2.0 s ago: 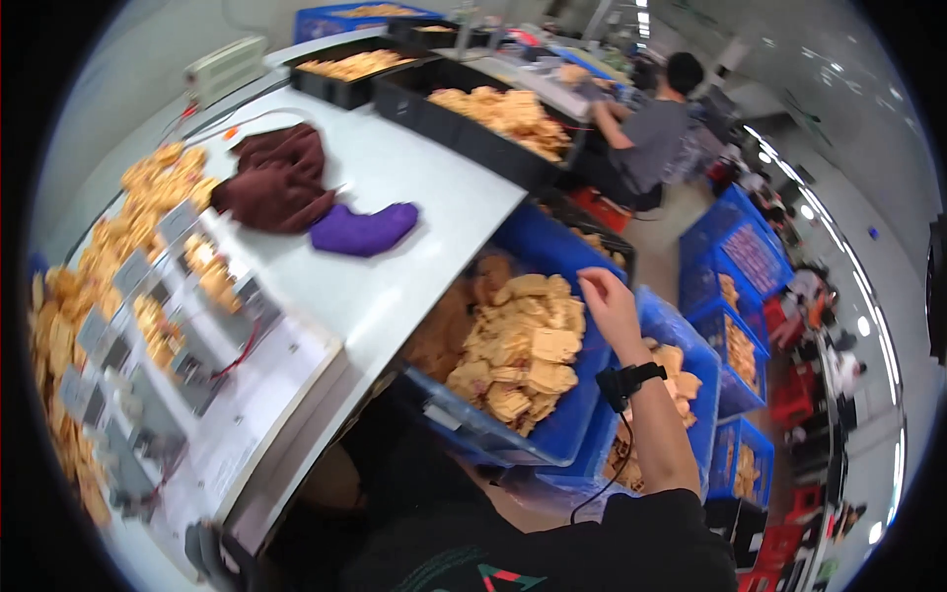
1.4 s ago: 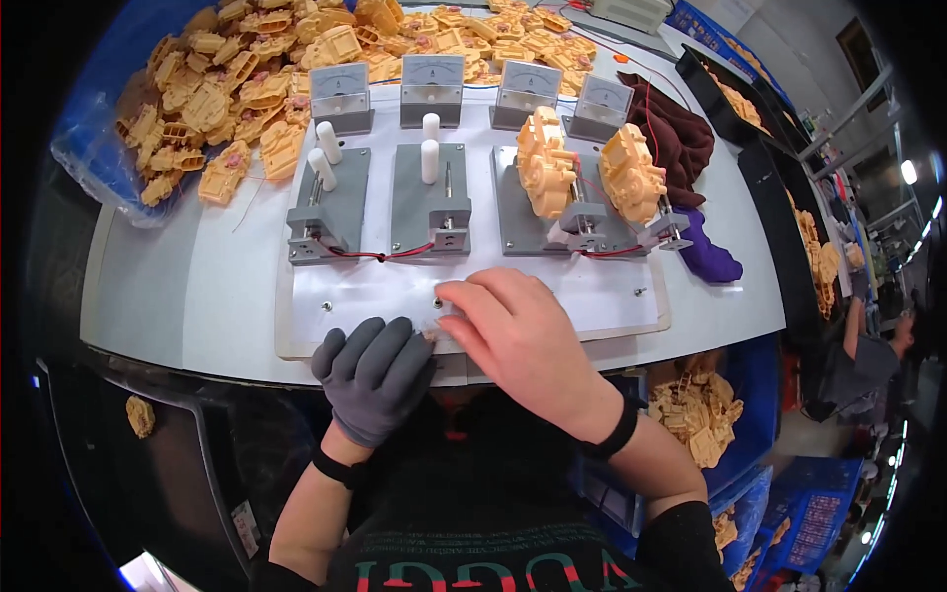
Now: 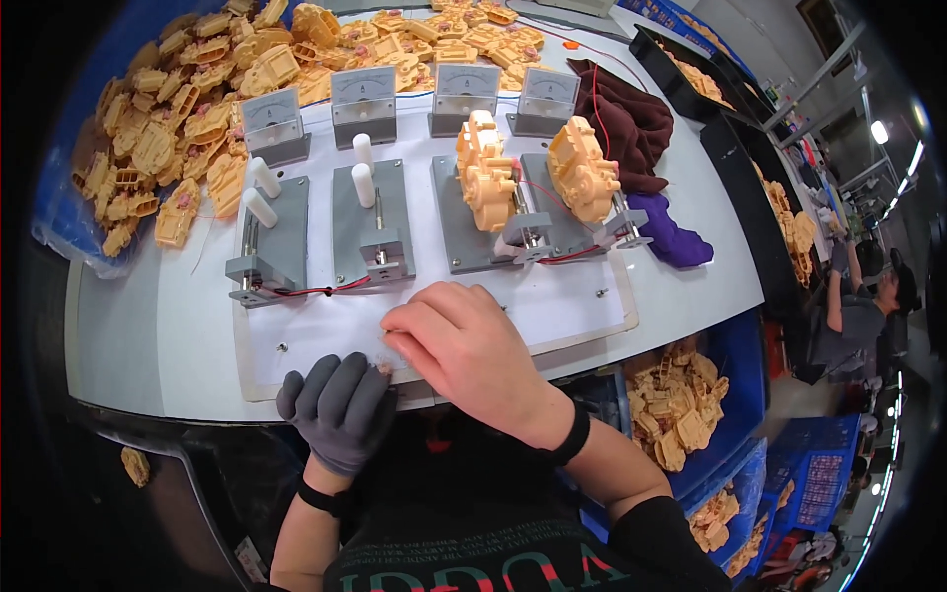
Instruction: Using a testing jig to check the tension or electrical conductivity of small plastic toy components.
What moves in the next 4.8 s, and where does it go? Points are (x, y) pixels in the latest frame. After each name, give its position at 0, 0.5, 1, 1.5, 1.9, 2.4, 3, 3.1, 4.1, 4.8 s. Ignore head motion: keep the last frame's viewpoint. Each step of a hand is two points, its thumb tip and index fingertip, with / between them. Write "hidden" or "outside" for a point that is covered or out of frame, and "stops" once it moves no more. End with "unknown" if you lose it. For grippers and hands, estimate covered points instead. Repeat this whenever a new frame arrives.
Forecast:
yellow plastic toy gearbox: (484, 170) (484, 170) (484, 170) (484, 170) (484, 170) (484, 170) (484, 170) (484, 170) (484, 170) (143, 245)
left hand: (376, 377)/(379, 368) (348, 384)/(351, 369) (355, 374)/(351, 360) (335, 361)/(332, 346) (329, 358)/(329, 344) (327, 356)/(325, 340) (330, 362)/(328, 347) (329, 362)/(328, 347) (408, 331)/(468, 261) (123, 301)/(110, 266)
right hand: (400, 339)/(400, 326) (494, 313)/(502, 305) (502, 309)/(508, 303) (486, 307)/(498, 307) (482, 309)/(495, 311) (477, 308)/(493, 311) (480, 310)/(496, 310) (482, 309)/(497, 309) (512, 289)/(543, 240) (505, 303)/(519, 254)

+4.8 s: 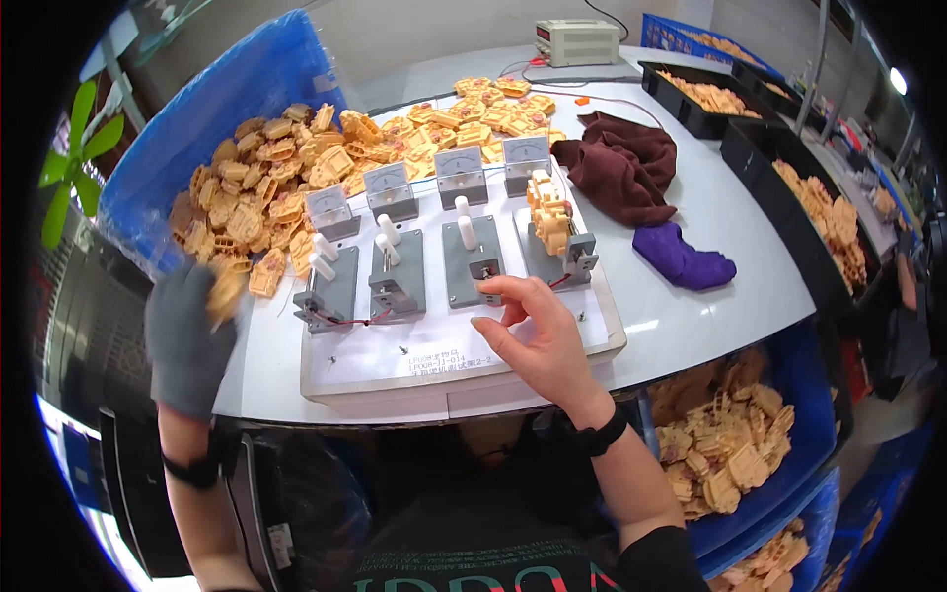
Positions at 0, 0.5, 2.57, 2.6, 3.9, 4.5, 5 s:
yellow plastic toy gearbox: (225, 290) hidden (200, 535) stops
left hand: (209, 324)/(201, 299) (176, 444)/(169, 446) (297, 338)/(305, 325) (297, 337)/(305, 325) (295, 334)/(303, 322) (401, 190)/(422, 135) (527, 207)/(537, 191)
right hand: (477, 326)/(482, 286) (497, 332)/(499, 286) (587, 320)/(586, 313) (587, 320)/(586, 313) (583, 323)/(584, 317) (559, 282)/(577, 245) (550, 287)/(569, 277)

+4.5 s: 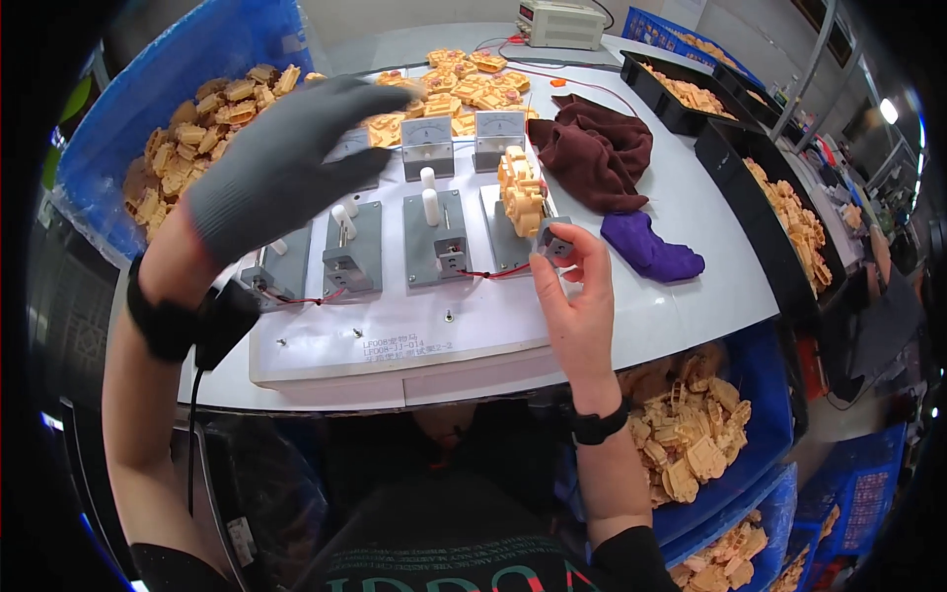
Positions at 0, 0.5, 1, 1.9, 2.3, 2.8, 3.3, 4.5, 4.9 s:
yellow plastic toy gearbox: (208, 251) (208, 251) (208, 251) (228, 239) (187, 272) (187, 270) (207, 239) (259, 240) (259, 240)
yellow plastic toy gearbox: (244, 228) (244, 228) (244, 228) (244, 228) (244, 228) (244, 228) (244, 228) (244, 228) (269, 233)
left hand: (370, 160)/(399, 104) (500, 188)/(513, 173) (146, 463)/(135, 458) (235, 250)/(219, 235) (187, 276)/(184, 246) (193, 298)/(167, 270) (206, 264)/(183, 240) (242, 262)/(260, 198) (275, 250)/(274, 213)
right hand: (528, 270)/(550, 232) (518, 274)/(539, 265) (574, 266)/(580, 241) (588, 351)/(603, 315) (379, 404)/(364, 370) (276, 337)/(282, 277) (274, 352)/(268, 313) (275, 348)/(274, 310) (291, 353)/(294, 342)

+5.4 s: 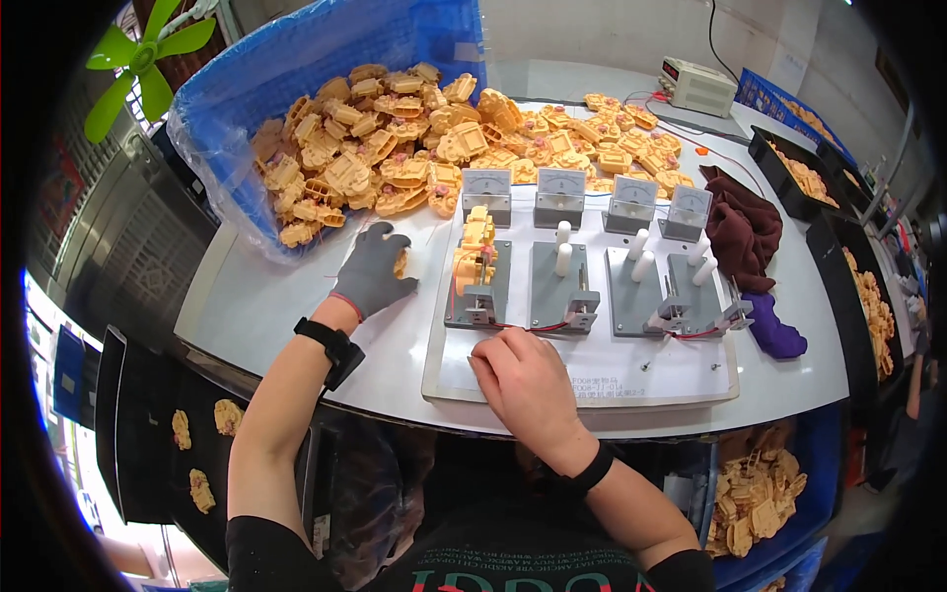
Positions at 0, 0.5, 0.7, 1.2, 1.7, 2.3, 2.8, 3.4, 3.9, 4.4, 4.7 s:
yellow plastic toy gearbox: (400, 262) (366, 258) (335, 247) (381, 298) (388, 338) (407, 350) (414, 349) stops
left hand: (410, 287)/(406, 240) (377, 270)/(358, 246) (327, 232)/(344, 234) (356, 286)/(383, 270) (392, 341)/(369, 311) (425, 368)/(378, 328) (430, 368)/(384, 329) stops
right hand: (479, 362)/(486, 356) (478, 364)/(482, 360) (478, 364)/(482, 359) (480, 359)/(485, 355) (485, 362)/(486, 356) (496, 359)/(495, 351) (525, 241)/(480, 232) (509, 247)/(476, 258) (499, 252)/(469, 259) (514, 219)/(446, 227) (538, 223)/(473, 218)

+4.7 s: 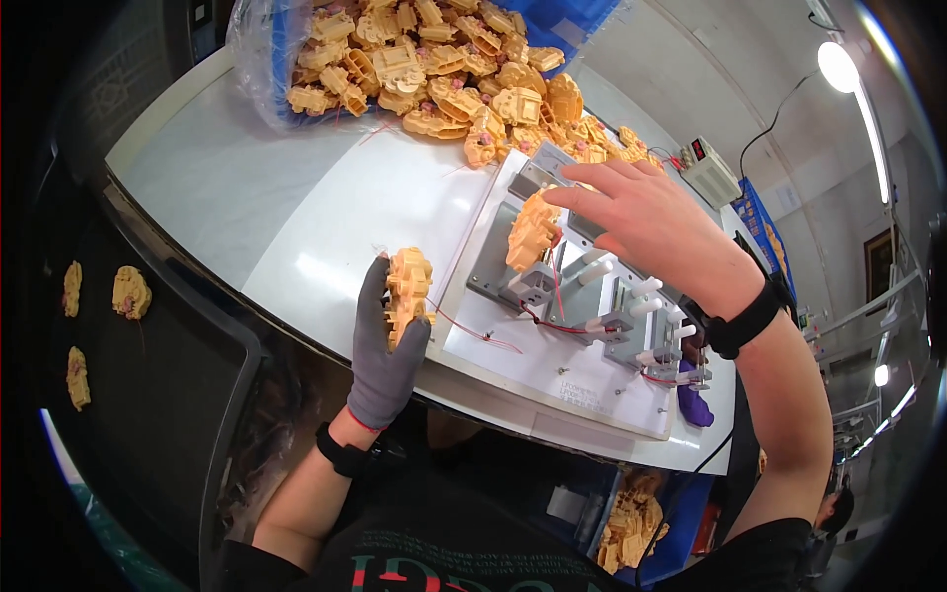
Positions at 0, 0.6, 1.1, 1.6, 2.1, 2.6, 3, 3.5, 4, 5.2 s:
yellow plastic toy gearbox: (408, 295) (348, 301) (468, 319) (498, 314) (633, 233) (622, 185) (612, 237) (618, 261) (614, 269) (614, 269)
yellow plastic toy gearbox: (485, 138) (485, 138) (485, 138) (485, 138) hidden hidden hidden hidden hidden (447, 184)
left hand: (415, 324)/(379, 259) (310, 295)/(351, 254) (423, 283)/(469, 273) (481, 280)/(487, 227) (653, 204)/(614, 163) (617, 183)/(615, 148) (588, 217)/(631, 222) (594, 267)/(616, 268) (554, 212)/(608, 169) (435, 217)/(439, 169)
right hand: (604, 232)/(559, 196) (624, 409)/(628, 373) (575, 368)/(607, 328) (576, 366)/(602, 324) (572, 362)/(595, 321) (569, 370)/(590, 330) (568, 377)/(587, 342) (570, 379)/(590, 344) (570, 379)/(585, 360) (552, 372)/(561, 368)

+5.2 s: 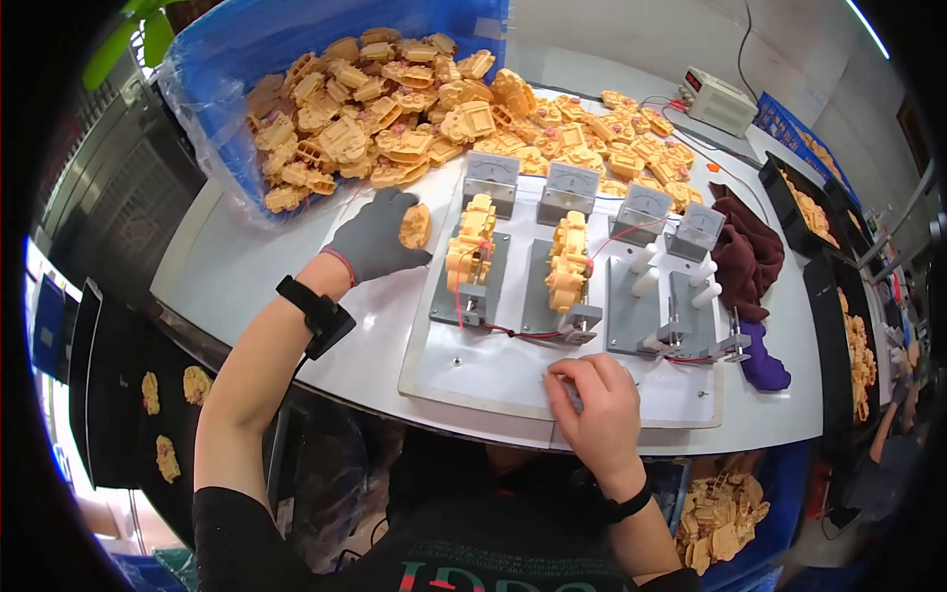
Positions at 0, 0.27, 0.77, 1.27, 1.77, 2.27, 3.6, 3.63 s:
yellow plastic toy gearbox: (414, 226) (397, 250) (391, 378) (498, 392) (539, 306) (600, 281) (674, 293) (674, 293)
left hand: (418, 258)/(410, 214) (398, 274)/(398, 230) (294, 290)/(429, 286) (485, 321)/(587, 339) (539, 245)/(606, 270) (588, 253)/(620, 252) (669, 275)/(668, 209) (668, 292)/(670, 218)
right hand: (551, 382)/(559, 375) (548, 384)/(559, 375) (640, 377)/(663, 354) (648, 364)/(674, 333) (637, 381)/(656, 355) (641, 382)/(658, 358) (652, 370)/(666, 353) (653, 372)/(665, 357)

